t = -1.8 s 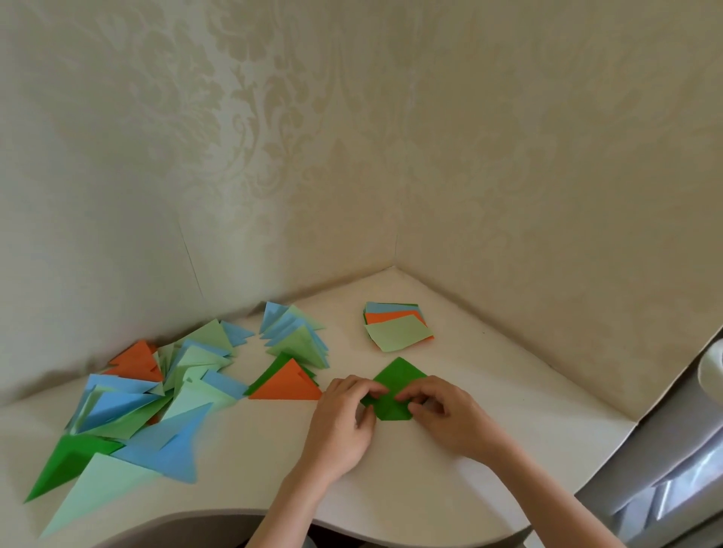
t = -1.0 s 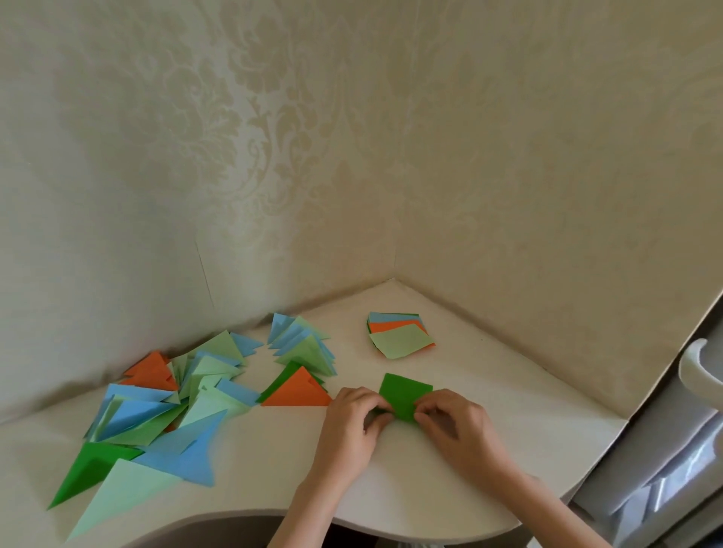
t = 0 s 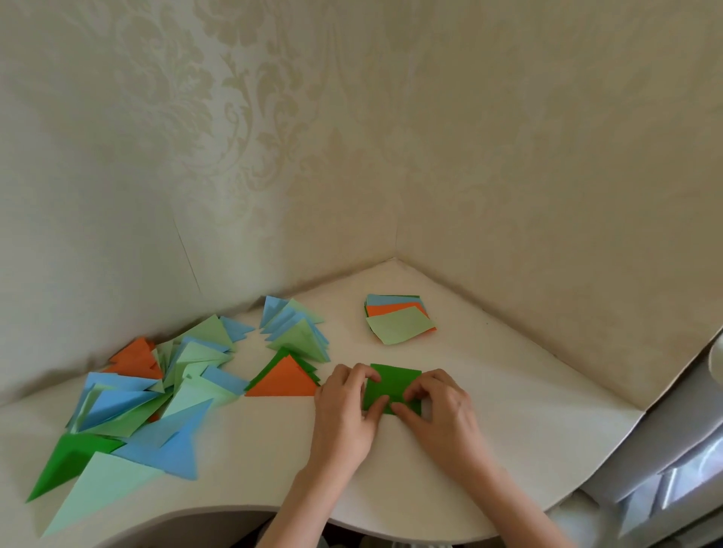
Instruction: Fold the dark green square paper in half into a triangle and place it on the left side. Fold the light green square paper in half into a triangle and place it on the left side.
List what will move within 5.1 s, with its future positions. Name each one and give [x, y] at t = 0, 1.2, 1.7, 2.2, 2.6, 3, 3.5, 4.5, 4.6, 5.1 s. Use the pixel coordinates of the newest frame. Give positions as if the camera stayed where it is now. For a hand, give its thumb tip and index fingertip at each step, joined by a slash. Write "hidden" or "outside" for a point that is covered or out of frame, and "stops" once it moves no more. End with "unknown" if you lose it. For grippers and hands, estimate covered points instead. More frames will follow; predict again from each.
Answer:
dark green paper: [393, 386] [384, 407] [370, 400] [370, 393] [366, 394] [368, 399] [373, 400] [285, 383] [286, 381] [307, 397]
light green paper: [400, 325] [400, 325] [400, 325] [400, 325] [400, 325] [400, 325] [400, 325] [390, 323] [392, 323] [396, 370]
left hand: [386, 397]/[379, 379] [409, 434]/[388, 396] [351, 413]/[355, 412] [374, 397]/[362, 384] [354, 398]/[355, 382] [336, 401]/[349, 388] [367, 392]/[361, 377] [282, 389]/[276, 371] [281, 389]/[273, 371] [330, 393]/[317, 363]
right hand: [394, 407]/[407, 401] [398, 385]/[399, 374] [389, 405]/[387, 395] [373, 387]/[395, 394] [383, 392]/[398, 386] [393, 396]/[401, 397] [393, 395]/[399, 397] [384, 347]/[389, 345] [390, 345]/[392, 344] [401, 384]/[400, 386]

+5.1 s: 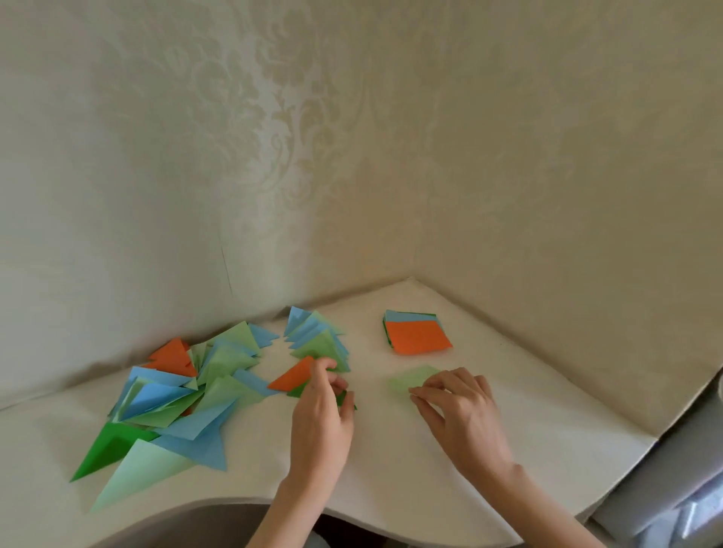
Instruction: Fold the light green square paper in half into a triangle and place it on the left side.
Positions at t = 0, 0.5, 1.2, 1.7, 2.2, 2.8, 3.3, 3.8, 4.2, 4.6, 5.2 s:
dark green paper: [338, 397] [319, 398] stops
light green paper: [415, 382] [422, 389] [419, 388] [413, 394] [410, 397] [411, 396] [408, 396] [416, 404] [413, 410] [405, 410] [400, 406]
left hand: [351, 401]/[341, 370] [404, 418]/[398, 400] [395, 406]/[398, 393] [373, 412]/[399, 396] [394, 415]/[404, 412] [404, 400]/[397, 383] [395, 405]/[392, 385] [386, 402]/[403, 410] [424, 424]/[403, 409] [390, 419]/[399, 412] [394, 414]/[392, 396]
right hand: [419, 395]/[418, 398] [410, 415]/[410, 412] [408, 410]/[411, 399] [410, 410]/[413, 403] [425, 416]/[422, 401] [417, 414]/[428, 420] [413, 416]/[422, 401] [436, 391]/[436, 381] [432, 406]/[425, 405] [414, 428]/[415, 410] [403, 408]/[422, 411]

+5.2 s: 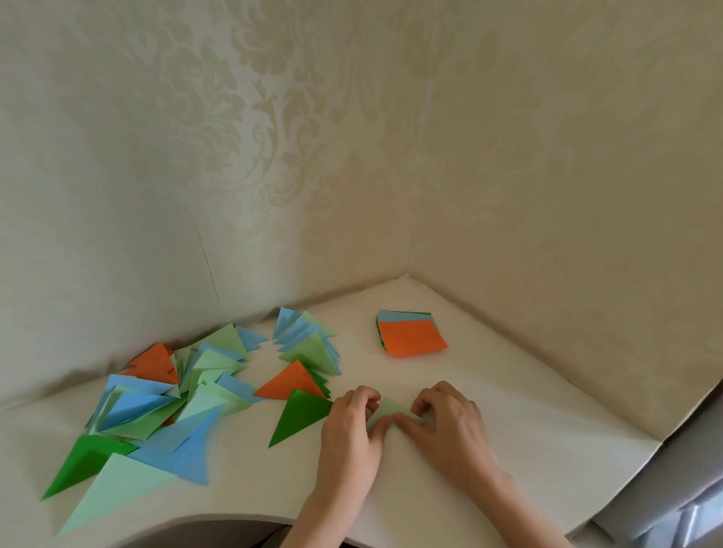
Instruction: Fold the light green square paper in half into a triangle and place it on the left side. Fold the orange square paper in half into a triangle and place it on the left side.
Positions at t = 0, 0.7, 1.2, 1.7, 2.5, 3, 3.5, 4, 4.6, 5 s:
dark green paper: [297, 415] [297, 415] [297, 415] [297, 415] [298, 374] [281, 372] stops
light green paper: [391, 411] [388, 417] [389, 413] [327, 424] [308, 395] [272, 395] [296, 395] stops
orange paper: [412, 338] [412, 338] [412, 338] [412, 338] [400, 328] [411, 364] [413, 387] [409, 392] stops
left hand: [386, 419]/[383, 401] [359, 419]/[374, 406] [386, 409]/[378, 394] [311, 428]/[320, 416] [284, 398]/[291, 389] [328, 395]/[334, 384] [391, 411]/[393, 398] [399, 410]/[400, 387] [375, 415]/[394, 389] [391, 415]/[394, 412]
right hand: [394, 413]/[414, 415] [407, 417]/[416, 414] [409, 414]/[415, 413] [413, 389]/[411, 383] [392, 350]/[395, 353] [411, 384]/[406, 381] [400, 415]/[400, 411] [399, 415]/[411, 403] [401, 417]/[405, 415] [420, 419]/[424, 403]

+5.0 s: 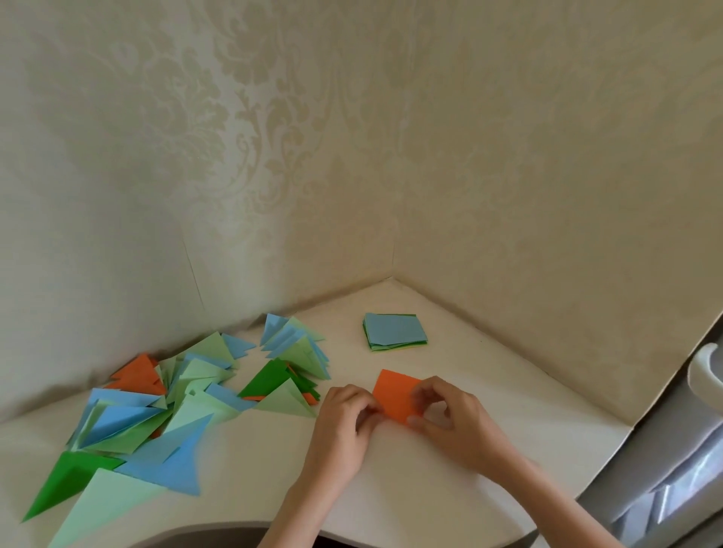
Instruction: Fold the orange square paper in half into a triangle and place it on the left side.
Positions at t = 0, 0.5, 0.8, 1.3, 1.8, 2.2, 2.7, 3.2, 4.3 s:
orange paper: [396, 395] [396, 395] [398, 394] [398, 400] [399, 410] [391, 410] [385, 400] stops
left hand: [381, 415]/[384, 413] [393, 405]/[385, 388] [394, 404]/[385, 382] [363, 403]/[375, 389] [422, 431]/[399, 413] [414, 441]/[392, 409] [360, 417]/[373, 409] [377, 398]/[373, 385] [351, 400]/[363, 379]
right hand: [410, 417]/[412, 402] [400, 412]/[419, 421] [394, 414]/[416, 414] [412, 419]/[411, 406] [410, 386]/[415, 376] [420, 401]/[404, 400] [400, 411]/[395, 402] [391, 391]/[404, 401] [402, 399]/[408, 394]

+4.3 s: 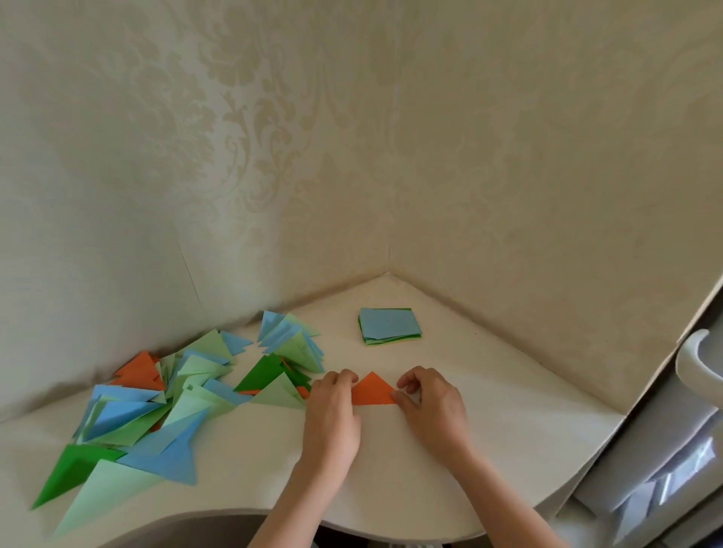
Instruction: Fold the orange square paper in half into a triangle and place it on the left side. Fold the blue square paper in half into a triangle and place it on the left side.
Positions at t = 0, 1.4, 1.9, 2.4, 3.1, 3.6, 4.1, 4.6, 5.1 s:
orange paper: [373, 391] [300, 398] [298, 396] [249, 392] [279, 397] stops
blue paper: [389, 324] [382, 321] [376, 323] [395, 346] [396, 377] [393, 379] [394, 383] [389, 381] [386, 383]
left hand: [344, 393]/[356, 372] [281, 397]/[287, 377] [283, 393]/[283, 379] [309, 387]/[310, 375] [376, 400]/[382, 383] [383, 401]/[383, 377] [371, 398]/[385, 375] [362, 400]/[377, 380] [371, 400]/[377, 395]
right hand: [394, 391]/[400, 386] [371, 339]/[379, 313] [376, 337]/[378, 337] [396, 349]/[402, 345] [388, 407]/[391, 399] [387, 401]/[399, 395] [398, 403]/[393, 389] [398, 400]/[396, 402] [399, 395]/[401, 402]

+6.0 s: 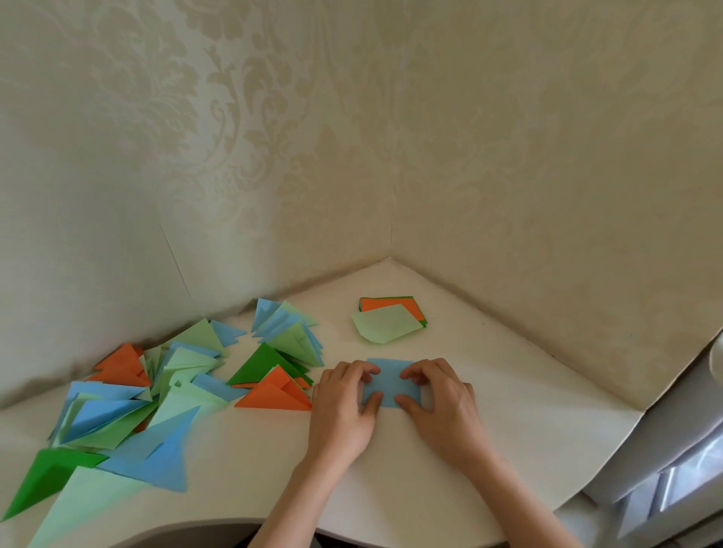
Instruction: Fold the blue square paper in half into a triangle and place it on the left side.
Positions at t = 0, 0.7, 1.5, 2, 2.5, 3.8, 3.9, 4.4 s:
blue paper: [391, 382] [397, 389] [374, 389] [373, 382] [370, 388] [378, 387] [376, 391] [286, 404]
left hand: [378, 392]/[378, 372] [390, 409]/[389, 390] [346, 404]/[356, 399] [370, 395]/[362, 366] [344, 395]/[358, 363] [369, 388]/[370, 367] [362, 388]/[364, 367] [274, 402]/[278, 377]
right hand: [397, 398]/[403, 380] [425, 371]/[419, 353] [395, 395]/[396, 392] [376, 381]/[399, 389] [386, 383]/[398, 375] [404, 383]/[400, 379] [409, 378]/[403, 380] [374, 350]/[379, 327]

